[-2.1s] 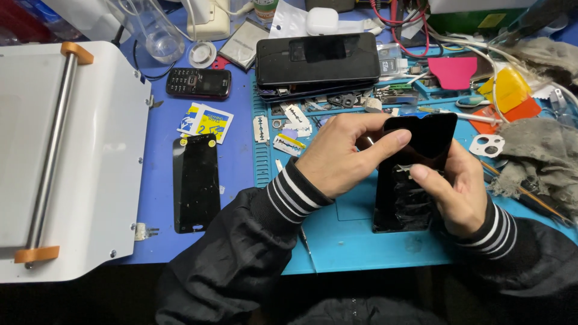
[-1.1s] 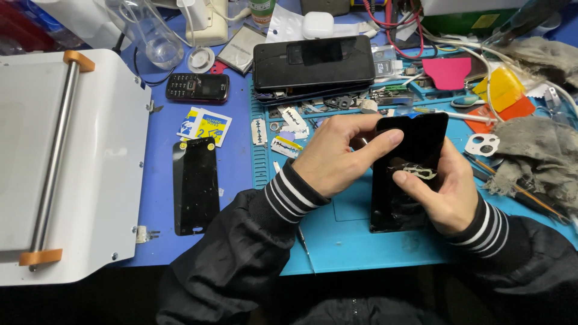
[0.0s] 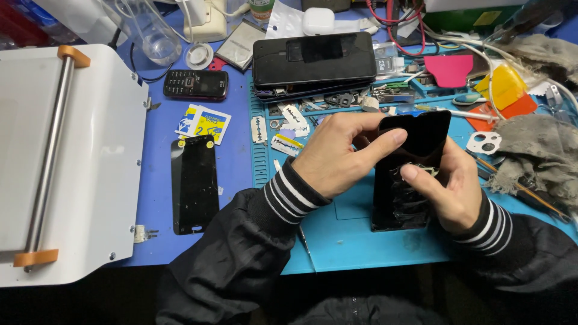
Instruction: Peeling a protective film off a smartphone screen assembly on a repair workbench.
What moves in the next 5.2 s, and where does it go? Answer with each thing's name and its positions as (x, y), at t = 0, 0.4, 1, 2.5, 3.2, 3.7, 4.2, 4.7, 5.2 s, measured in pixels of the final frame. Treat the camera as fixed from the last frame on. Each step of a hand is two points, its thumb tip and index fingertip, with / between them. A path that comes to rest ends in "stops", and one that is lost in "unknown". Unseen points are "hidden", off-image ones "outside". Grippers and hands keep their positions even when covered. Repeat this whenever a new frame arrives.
right hand: (404, 168)/(409, 139) (404, 172)/(409, 131) (410, 172)/(410, 138) (415, 165)/(405, 151) (418, 172)/(403, 151) (404, 175)/(402, 148) (401, 164)/(400, 145) (401, 161)/(400, 146) (398, 165)/(397, 146)

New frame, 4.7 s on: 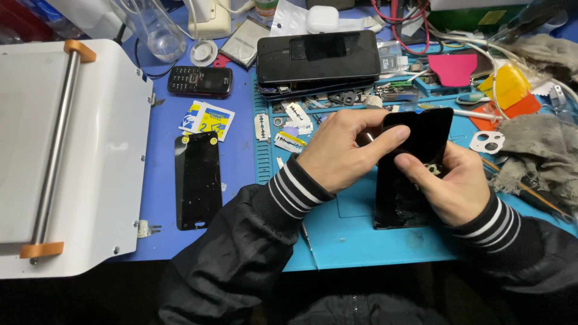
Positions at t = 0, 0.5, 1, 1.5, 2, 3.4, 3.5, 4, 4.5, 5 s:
right hand: (405, 159)/(404, 145) (402, 164)/(402, 145) (399, 170)/(404, 148) (399, 175)/(402, 149) (401, 174)/(402, 151) (409, 179)/(408, 154) (414, 173)/(405, 152) (415, 176)/(407, 155) (406, 183)/(407, 154) (407, 184)/(406, 154)

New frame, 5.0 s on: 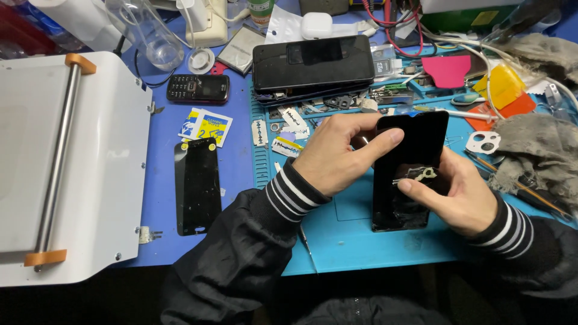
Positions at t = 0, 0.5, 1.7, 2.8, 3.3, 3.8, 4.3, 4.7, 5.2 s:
left hand: (399, 133)/(384, 152) (399, 131)/(390, 150) (401, 130)/(390, 150) (411, 135)/(402, 153) (415, 134)/(392, 154) (413, 135)/(389, 154) (410, 135)/(399, 152) (409, 136)/(391, 154) (407, 136)/(388, 154)
right hand: (404, 184)/(403, 154) (410, 178)/(402, 152) (423, 163)/(400, 146) (429, 176)/(407, 168) (437, 172)/(436, 179) (435, 173)/(427, 176) (438, 175)/(434, 175) (439, 173)/(433, 174) (431, 171)/(432, 175)

